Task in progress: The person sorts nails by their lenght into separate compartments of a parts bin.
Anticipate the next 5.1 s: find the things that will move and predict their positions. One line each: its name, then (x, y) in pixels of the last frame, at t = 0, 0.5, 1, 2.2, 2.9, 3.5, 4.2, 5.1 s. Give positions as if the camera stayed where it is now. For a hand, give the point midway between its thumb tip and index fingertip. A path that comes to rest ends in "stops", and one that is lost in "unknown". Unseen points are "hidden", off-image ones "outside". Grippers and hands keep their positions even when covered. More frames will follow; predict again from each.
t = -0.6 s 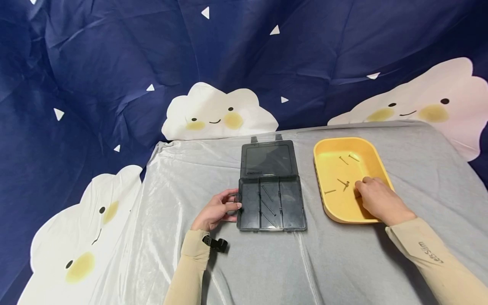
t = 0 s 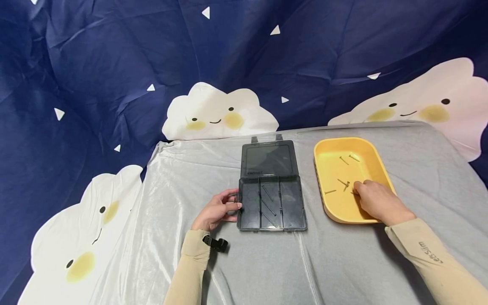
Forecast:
long black nail: (355, 193) (354, 194) (353, 192) (351, 185) (339, 181) (314, 179) (288, 194) (273, 199)
right hand: (362, 194) (363, 195) (363, 196) (360, 189) (347, 186) (319, 184) (294, 192) (282, 196)

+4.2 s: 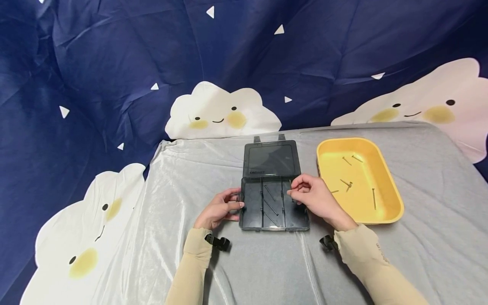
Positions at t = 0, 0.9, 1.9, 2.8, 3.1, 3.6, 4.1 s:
long black nail: (291, 194) (275, 199) stops
right hand: (296, 192) (284, 195) (296, 188) (345, 186) (368, 193) (374, 196) (372, 197)

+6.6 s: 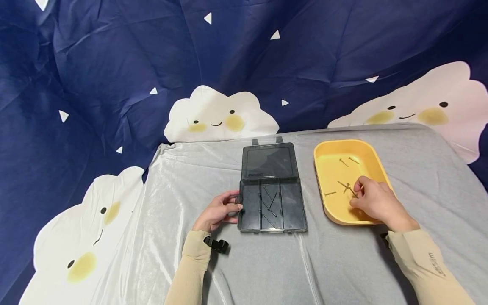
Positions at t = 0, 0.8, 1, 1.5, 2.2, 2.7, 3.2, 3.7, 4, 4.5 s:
long black nail: (352, 191) (351, 187) (349, 185) (343, 182) (328, 176) (309, 179) (291, 193) (281, 206) (278, 210) (276, 211)
right hand: (360, 197) (359, 193) (358, 192) (353, 189) (335, 182) (312, 185) (296, 192) (287, 201) (285, 204) (284, 204)

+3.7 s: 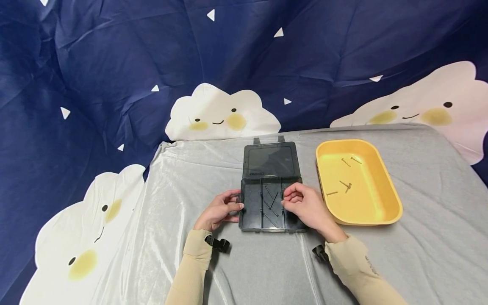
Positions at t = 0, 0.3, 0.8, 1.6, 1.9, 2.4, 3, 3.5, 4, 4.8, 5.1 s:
right hand: (289, 201) (286, 204) (286, 204) (297, 198) (305, 192) (326, 183) (345, 187) (338, 196) (337, 196) (340, 201) (340, 202)

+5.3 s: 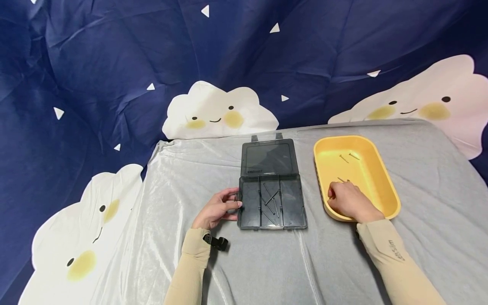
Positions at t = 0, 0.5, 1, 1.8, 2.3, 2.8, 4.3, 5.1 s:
short silver nail: (330, 198) (333, 196) (336, 191) (335, 180) (329, 172) (317, 169) (292, 183) (287, 190)
right hand: (339, 199) (341, 198) (343, 193) (342, 183) (334, 175) (322, 171) (299, 181) (310, 174)

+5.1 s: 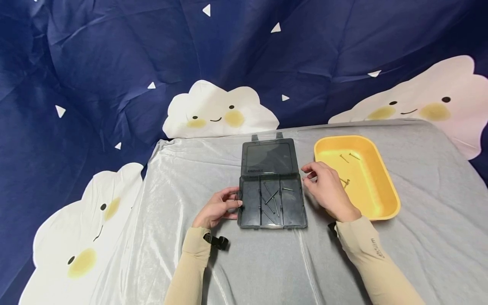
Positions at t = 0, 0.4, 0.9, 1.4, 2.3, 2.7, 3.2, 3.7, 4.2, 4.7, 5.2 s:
right hand: (310, 174) (328, 170) (351, 170) (351, 183) (347, 188) (347, 188) (347, 188) (347, 187) (347, 187) (348, 183) (351, 181)

